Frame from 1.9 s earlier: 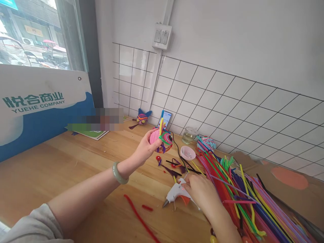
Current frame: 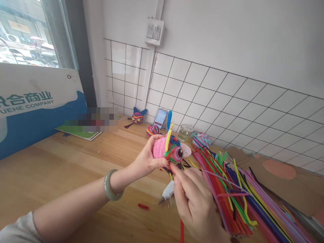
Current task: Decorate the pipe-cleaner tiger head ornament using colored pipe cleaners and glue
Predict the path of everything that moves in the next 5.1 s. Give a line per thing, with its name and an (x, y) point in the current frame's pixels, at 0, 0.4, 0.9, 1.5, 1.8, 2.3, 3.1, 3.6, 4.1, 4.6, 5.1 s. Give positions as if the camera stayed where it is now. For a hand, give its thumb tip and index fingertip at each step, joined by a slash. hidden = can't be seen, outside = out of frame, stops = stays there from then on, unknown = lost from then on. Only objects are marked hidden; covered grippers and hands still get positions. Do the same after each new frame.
colorful pipe-cleaner tiger head ornament: (168, 149) (169, 151) (169, 152) (168, 154) (168, 156) (170, 159) (171, 164) stops
long red pipe cleaner: (181, 202) (186, 206) (185, 206) (184, 185) (191, 189) (191, 190) (176, 174) (176, 173) (187, 191) (187, 191) (192, 193)
left hand: (169, 163)/(166, 139) (169, 160)/(167, 141) (172, 158)/(167, 143) (171, 160)/(167, 144) (172, 163)/(168, 147) (174, 166)/(170, 149) (176, 171)/(174, 155) (173, 173)/(175, 157) (172, 174)/(174, 158) (174, 172)/(175, 158) (177, 182)/(176, 157)
right hand: (179, 179)/(170, 165) (181, 180)/(168, 166) (178, 179)/(166, 169) (176, 179)/(171, 175) (180, 179)/(179, 182) (179, 180)/(177, 183) (180, 182)/(174, 182) (179, 186)/(171, 183) (177, 182)/(170, 171) (179, 180)/(172, 172) (182, 181)/(175, 172)

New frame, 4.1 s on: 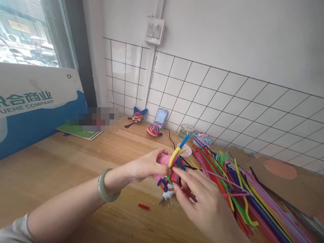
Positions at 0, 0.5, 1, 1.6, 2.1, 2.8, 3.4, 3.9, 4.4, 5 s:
long red pipe cleaner: (188, 192) (188, 192) (193, 194) (192, 194) (192, 193) (192, 194) (189, 191) (189, 186) (179, 175) (176, 173)
left hand: (173, 175)/(175, 159) (175, 173)/(176, 158) (177, 183)/(176, 157) (176, 176)/(177, 158) (176, 177)/(177, 158) (177, 176)/(176, 159) (175, 177)/(175, 159) (173, 168)/(173, 154) (173, 165)/(173, 154) (171, 165)/(175, 157)
right hand: (178, 182)/(171, 171) (180, 181)/(173, 173) (183, 181)/(176, 172) (182, 182)/(176, 172) (182, 182)/(175, 171) (182, 182)/(175, 172) (179, 180)/(176, 167) (182, 179)/(177, 169) (185, 181)/(170, 173) (182, 183)/(171, 174)

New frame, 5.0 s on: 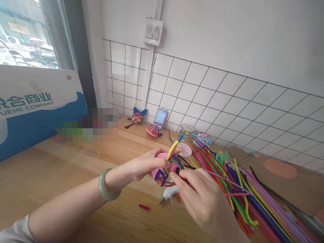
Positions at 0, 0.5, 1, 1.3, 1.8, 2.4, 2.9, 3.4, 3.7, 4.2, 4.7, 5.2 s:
colorful pipe-cleaner tiger head ornament: (166, 165) (165, 166) (166, 167) (166, 167) (166, 167) (165, 167) (163, 159) (151, 138) (149, 135) (151, 137) (153, 139) (157, 145)
long red pipe cleaner: (176, 173) (173, 172) (173, 172) (173, 172) (172, 172) (172, 172) (182, 177) (187, 146) (185, 140) (185, 138) (187, 142) (192, 148)
red-handled pliers: hidden hidden hidden hidden hidden hidden hidden (206, 208) (206, 208) (204, 201) (227, 213) (189, 197)
left hand: (171, 165)/(175, 157) (170, 168)/(175, 159) (173, 169)/(176, 161) (171, 169)/(176, 160) (170, 169)/(176, 160) (171, 171)/(176, 160) (168, 160)/(169, 151) (156, 135)/(152, 132) (151, 132)/(152, 129) (152, 132)/(153, 130) (153, 135)/(155, 135) (159, 141)/(158, 140)
right hand: (182, 183)/(171, 174) (179, 186)/(168, 176) (177, 186)/(168, 179) (180, 182)/(169, 176) (180, 184)/(170, 178) (179, 181)/(168, 176) (182, 176)/(178, 166) (191, 186)/(185, 193) (199, 182)/(194, 189) (214, 206)/(202, 196) (238, 219)/(225, 204) (184, 195)/(183, 180)

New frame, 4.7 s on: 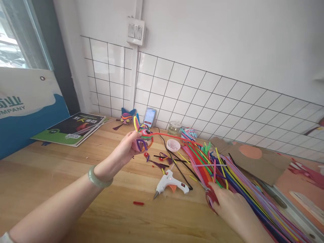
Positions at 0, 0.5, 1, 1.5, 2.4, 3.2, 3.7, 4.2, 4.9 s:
colorful pipe-cleaner tiger head ornament: (143, 138) (147, 143) (150, 148) (151, 151) (153, 156) (152, 157) (152, 155) (150, 148) (160, 155)
long red pipe cleaner: (175, 138) (178, 143) (181, 147) (181, 157) (181, 157) (179, 158) (172, 156) (154, 179) (154, 179)
red-handled pliers: (211, 195) (177, 185) (167, 171) (167, 169) (168, 171) (166, 170) (166, 166) (174, 195) (181, 208)
left hand: (142, 134)/(144, 134) (148, 139)/(147, 138) (151, 143)/(150, 141) (153, 147)/(151, 143) (155, 148)/(157, 149) (154, 148)/(159, 149) (153, 146)/(160, 147) (150, 141)/(150, 141) (162, 152)/(161, 147)
right hand: (220, 199)/(210, 189) (173, 185)/(172, 172) (167, 169)/(169, 160) (168, 167)/(170, 158) (171, 168)/(170, 163) (169, 165)/(168, 160) (173, 164)/(167, 159) (172, 193)/(168, 183) (184, 192)/(182, 196)

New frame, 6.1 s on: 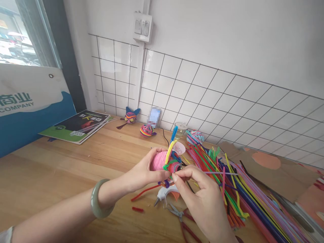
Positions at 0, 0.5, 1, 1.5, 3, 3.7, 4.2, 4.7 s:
left hand: (172, 175)/(170, 155) (170, 174)/(169, 156) (170, 177)/(170, 158) (169, 170)/(169, 159) (167, 162)/(167, 154) (164, 151)/(169, 153) (165, 161)/(167, 153) (164, 162)/(165, 152)
right hand: (177, 174)/(176, 182) (179, 175)/(175, 170) (173, 179)/(167, 173) (179, 174)/(173, 169) (179, 175)/(166, 167) (179, 177)/(168, 169) (176, 181)/(166, 170) (175, 181)/(165, 171)

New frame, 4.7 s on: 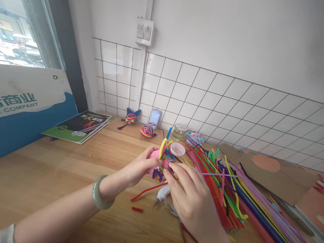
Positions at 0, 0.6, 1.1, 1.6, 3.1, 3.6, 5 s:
colorful pipe-cleaner tiger head ornament: (161, 161) (161, 161) (162, 163) (162, 162) (162, 171) (168, 161) (154, 142)
left hand: (164, 162)/(165, 153) (162, 161)/(166, 151) (162, 152)/(167, 153) (168, 174)/(168, 153) (140, 168)/(171, 148) (153, 158)/(163, 141) (156, 148)/(158, 137)
right hand: (175, 181)/(165, 171) (173, 180)/(162, 171) (178, 174)/(170, 161) (179, 175)/(171, 162) (162, 192)/(162, 167) (169, 176)/(174, 154) (159, 182)/(158, 189)

